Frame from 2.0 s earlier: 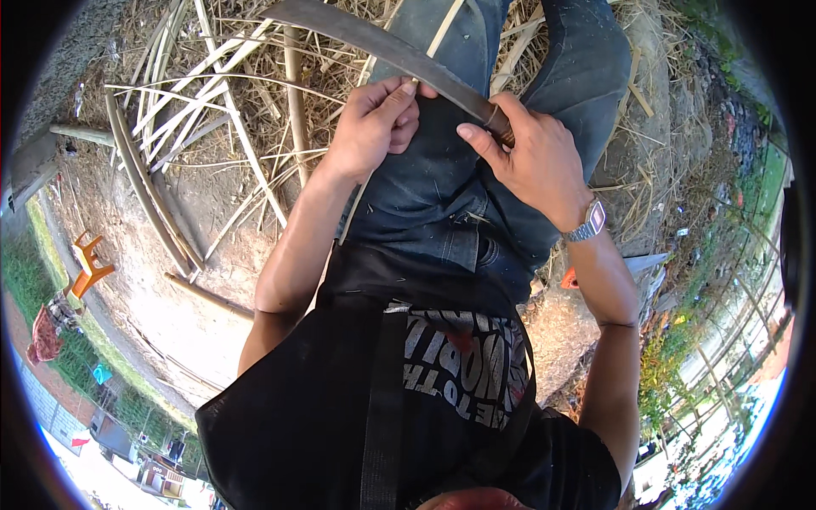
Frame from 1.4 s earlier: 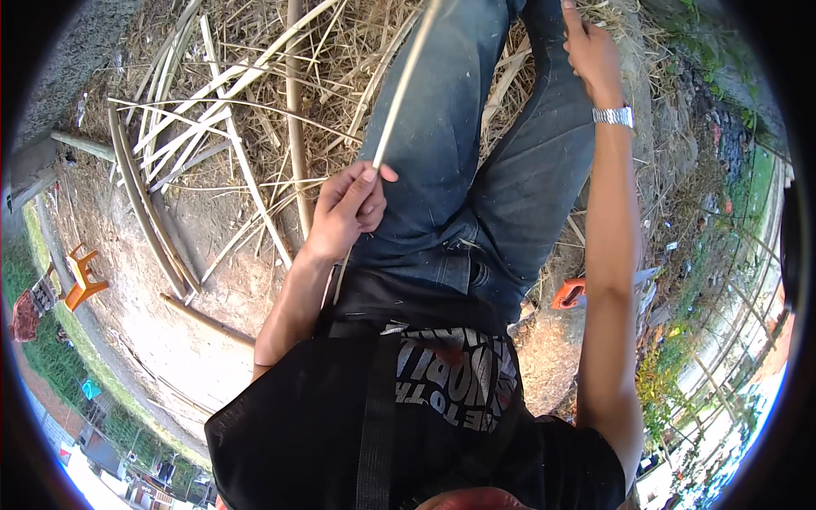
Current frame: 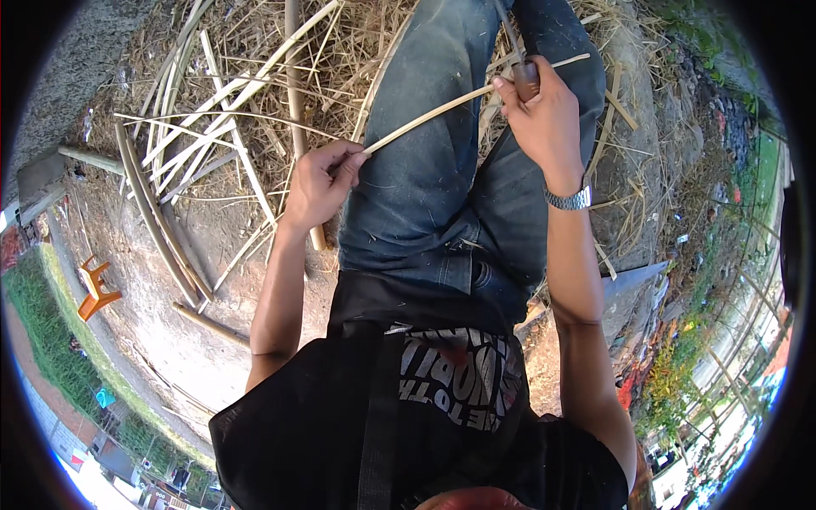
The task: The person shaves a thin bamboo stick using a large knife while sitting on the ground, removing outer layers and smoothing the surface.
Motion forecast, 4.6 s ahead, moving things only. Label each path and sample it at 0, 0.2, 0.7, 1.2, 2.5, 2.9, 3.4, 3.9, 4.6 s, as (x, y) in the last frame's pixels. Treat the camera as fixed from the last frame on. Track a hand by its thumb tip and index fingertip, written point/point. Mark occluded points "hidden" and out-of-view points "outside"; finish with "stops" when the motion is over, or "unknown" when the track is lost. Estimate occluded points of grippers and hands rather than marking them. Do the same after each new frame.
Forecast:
large knife with wooden handle: (513, 41) (434, 56) (431, 51) (403, 73) (396, 124) (397, 127) (501, 36) (392, 69) (391, 92)
thin bamboo stick: (414, 122) (398, 78) (420, 98) (413, 110) (407, 115) (412, 120) (408, 143) (412, 123) (399, 125)
left hand: (359, 152)/(362, 152) (364, 134)/(364, 128) (379, 159)/(380, 157) (374, 177)/(373, 174) (367, 189)/(365, 190) (369, 193)/(365, 186) (352, 231)/(347, 227) (384, 164)/(376, 165) (377, 162)/(390, 178)
right hand: (500, 77)/(519, 73) (477, 117)/(495, 106) (506, 95)/(504, 75) (489, 109)/(479, 84) (472, 134)/(475, 116) (480, 149)/(476, 135) (546, 71)/(543, 58) (473, 117)/(477, 112) (482, 121)/(479, 106)

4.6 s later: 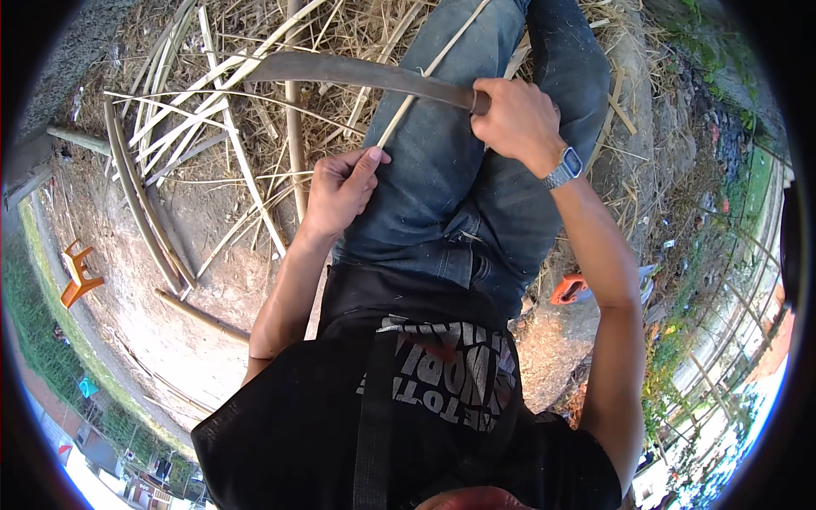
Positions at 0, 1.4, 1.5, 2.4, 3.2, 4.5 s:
large knife with wooden handle: (395, 79) (435, 27) (424, 49) (417, 59) (477, 16) (414, 57)
thin bamboo stick: (402, 112) (395, 134) (397, 135) (384, 149) (392, 154) (403, 137)
left hand: (376, 150)/(389, 167) (364, 173)/(372, 195) (373, 167)/(379, 188) (355, 185)/(360, 211) (360, 189)/(359, 214) (381, 169)/(392, 198)
right hand: (487, 114)/(483, 99) (512, 88)/(512, 77) (505, 105)/(501, 90) (503, 103)/(501, 91) (541, 76)/(541, 65) (494, 110)/(497, 99)

